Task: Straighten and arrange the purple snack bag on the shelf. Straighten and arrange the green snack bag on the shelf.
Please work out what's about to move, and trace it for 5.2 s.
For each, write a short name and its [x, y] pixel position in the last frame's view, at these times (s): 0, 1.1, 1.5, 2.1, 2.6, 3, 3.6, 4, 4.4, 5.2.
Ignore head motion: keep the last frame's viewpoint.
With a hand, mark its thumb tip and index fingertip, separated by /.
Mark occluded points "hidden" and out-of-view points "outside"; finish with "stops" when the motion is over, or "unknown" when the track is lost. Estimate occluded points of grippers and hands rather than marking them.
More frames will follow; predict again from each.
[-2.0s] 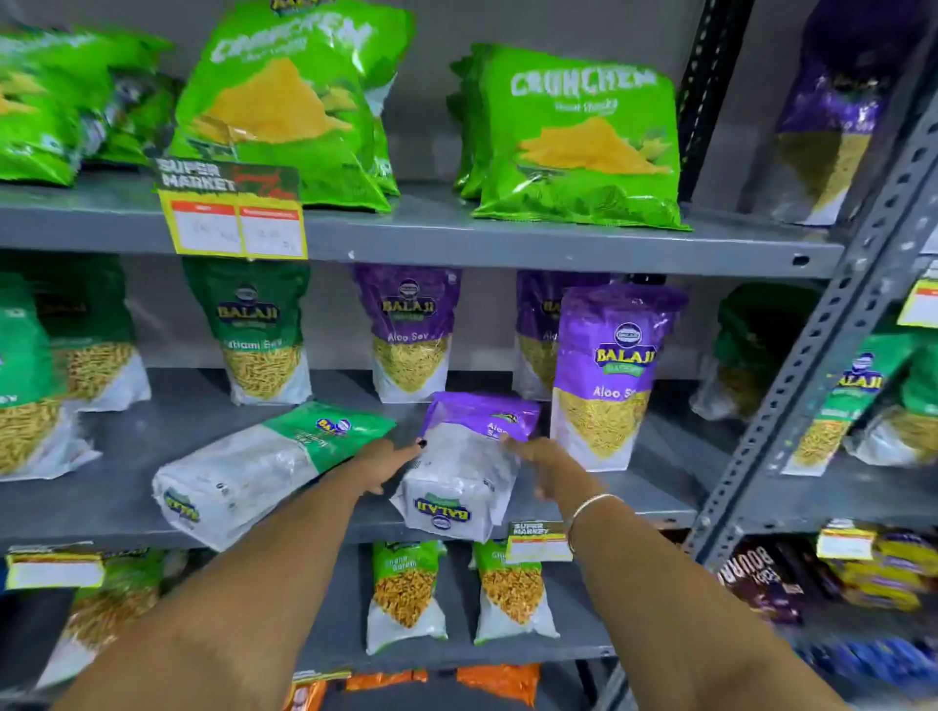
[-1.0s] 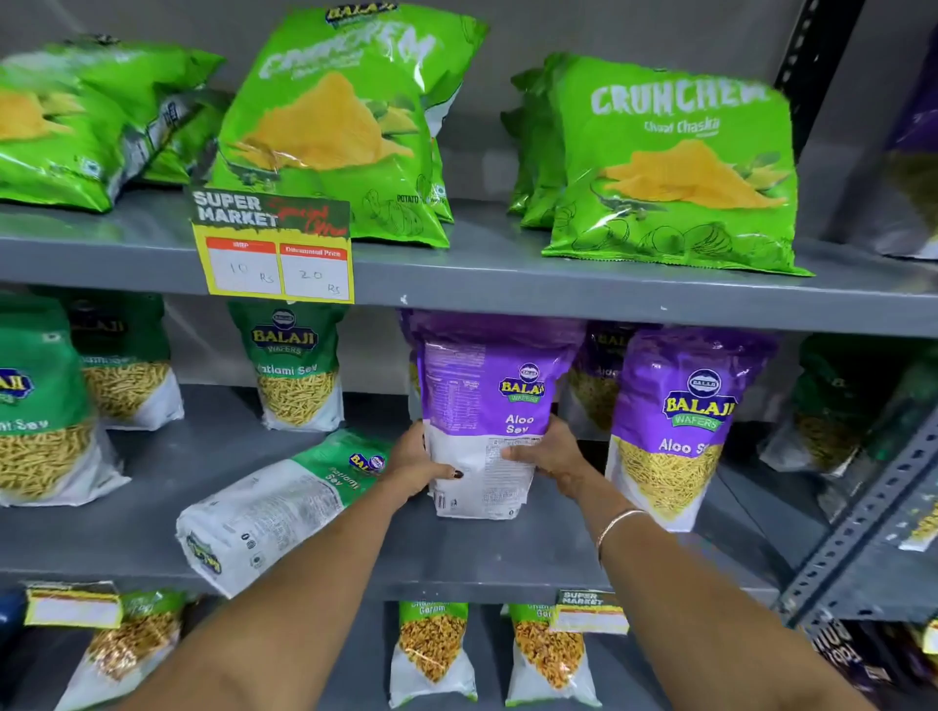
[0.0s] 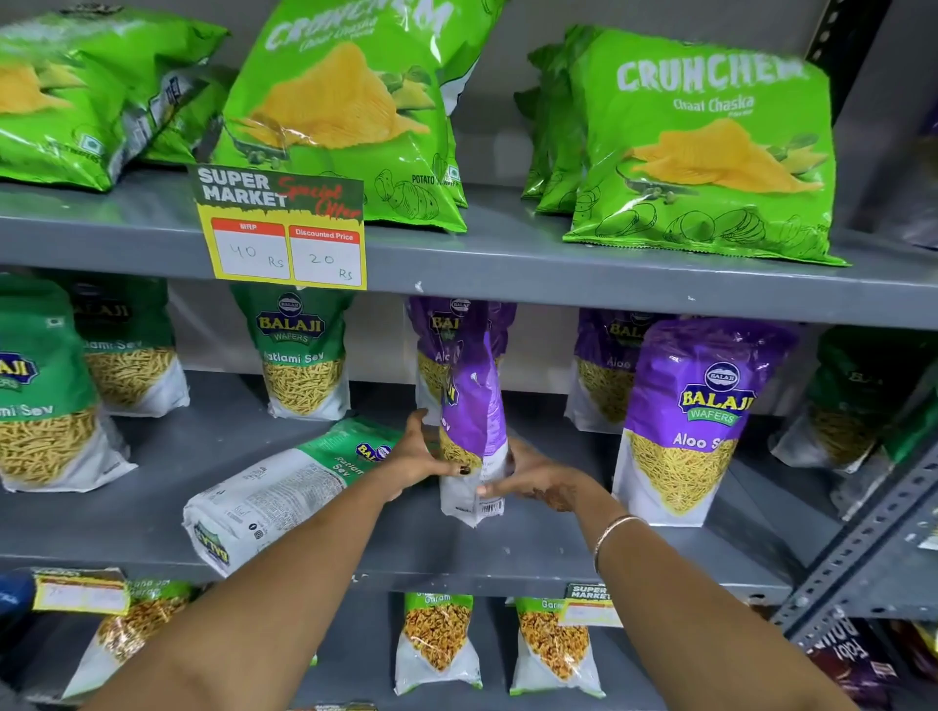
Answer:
green Ratlami Sev snack bag: [286, 490] [286, 490] [314, 498] [259, 506] [253, 409] [245, 401] [248, 405] [240, 407] [258, 402] [252, 396]
left hand: [461, 474]/[431, 416] [458, 453]/[422, 427] [351, 434]/[337, 418] [247, 498]/[231, 511] [228, 463]/[239, 421] [222, 474]/[222, 416] [218, 450]/[228, 419] [236, 460]/[238, 405] [234, 449]/[240, 422] [241, 461]/[216, 437]
right hand: [472, 498]/[477, 443] [493, 477]/[494, 430] [469, 515]/[487, 510] [287, 493]/[317, 498] [267, 450]/[290, 432] [264, 447]/[303, 419] [271, 470]/[298, 445] [212, 494]/[283, 434] [281, 478]/[313, 434] [272, 469]/[310, 428]

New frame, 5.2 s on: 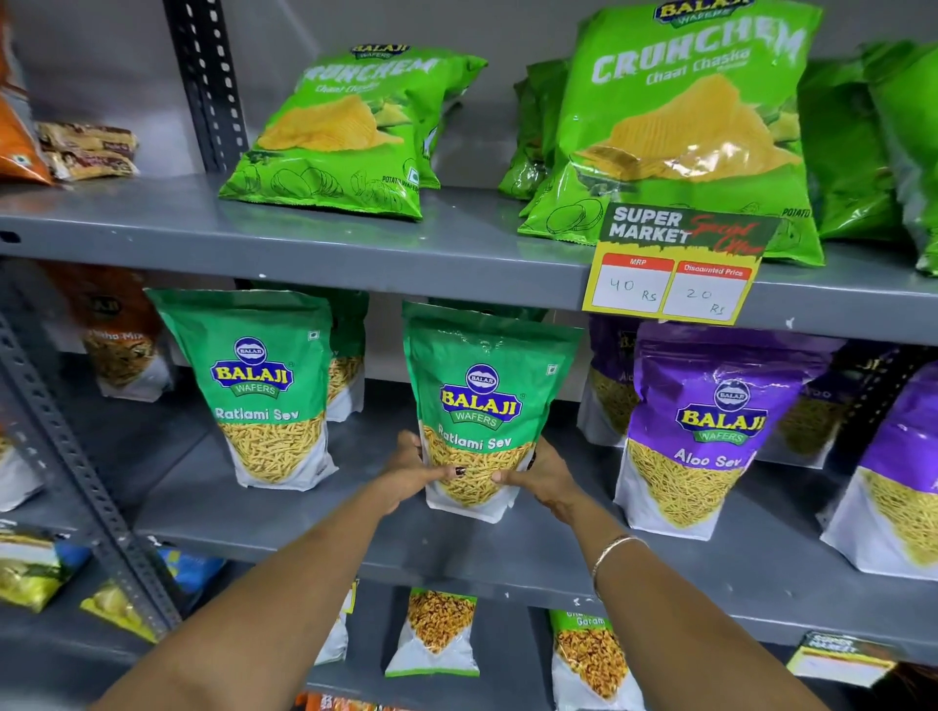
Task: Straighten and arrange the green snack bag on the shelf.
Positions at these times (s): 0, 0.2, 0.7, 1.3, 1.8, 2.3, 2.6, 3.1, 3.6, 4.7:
green Ratlami Sev snack bag: [479, 412] [480, 412] [477, 412] [477, 412] [477, 412] [477, 412] [477, 412] [477, 412] [476, 428] [478, 451]
green Ratlami Sev snack bag: [256, 388] [256, 388] [256, 388] [249, 404] [228, 427] [228, 429] [217, 430] stops
left hand: [454, 473]/[426, 448] [439, 475]/[413, 454] [239, 456]/[227, 477] [226, 482]/[229, 458] [200, 505]/[203, 477] [197, 510]/[206, 476] [190, 546]/[168, 553] [425, 494]/[406, 457] [458, 505]/[427, 466] [448, 530]/[429, 485]
right hand: [488, 483]/[507, 443] [493, 497]/[502, 491] [309, 477]/[344, 467] [263, 486]/[318, 449] [241, 507]/[299, 466] [241, 506]/[299, 466] [297, 508]/[359, 491] [496, 490]/[543, 467] [495, 502]/[504, 462] [490, 527]/[514, 489]

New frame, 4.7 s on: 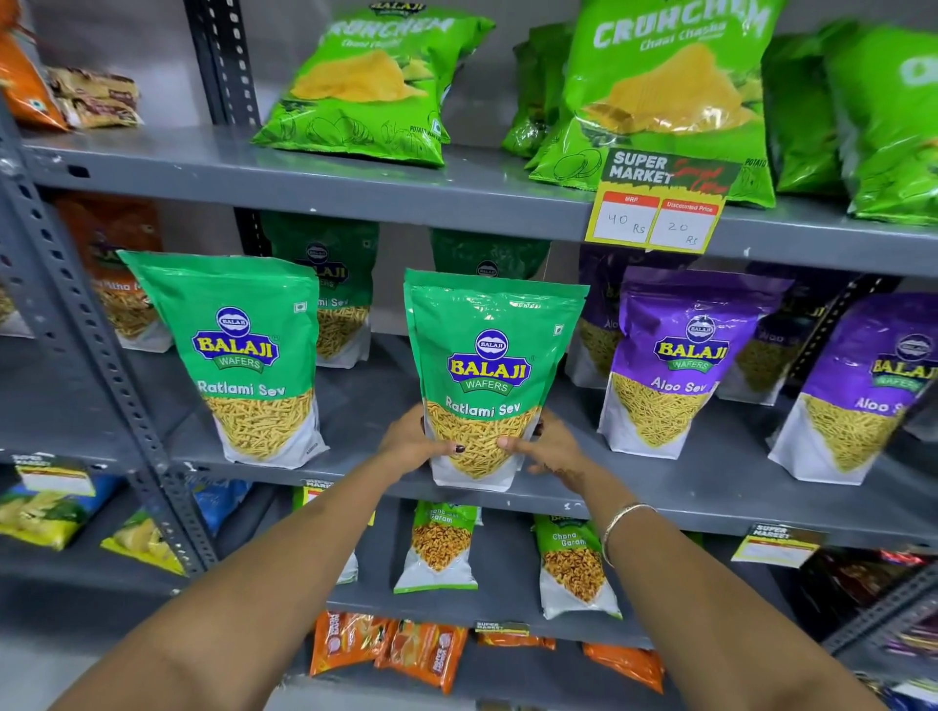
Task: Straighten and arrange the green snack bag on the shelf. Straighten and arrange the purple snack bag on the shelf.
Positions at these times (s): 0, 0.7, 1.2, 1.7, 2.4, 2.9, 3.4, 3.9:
purple Aloo Sev snack bag: [677, 365] [677, 365] [674, 365] [705, 400] [696, 404] [685, 404] stops
green Ratlami Sev snack bag: [485, 381] [460, 382] stops
purple Aloo Sev snack bag: [868, 390] [868, 390] [868, 390] [868, 390] [868, 390] [868, 390] [859, 394] [896, 423]
left hand: [460, 447]/[440, 414] [605, 444]/[576, 430] [653, 431]/[612, 408] [686, 463]/[625, 428] [667, 488]/[610, 464] [819, 467]/[756, 438] [837, 470]/[800, 445] [870, 495]/[834, 471]
right hand: [497, 441]/[516, 414] [667, 442]/[687, 443] [682, 434]/[679, 406] [720, 459]/[735, 437] [725, 466]/[730, 435] [878, 450]/[898, 441] [871, 464]/[843, 441] [901, 493]/[877, 465]

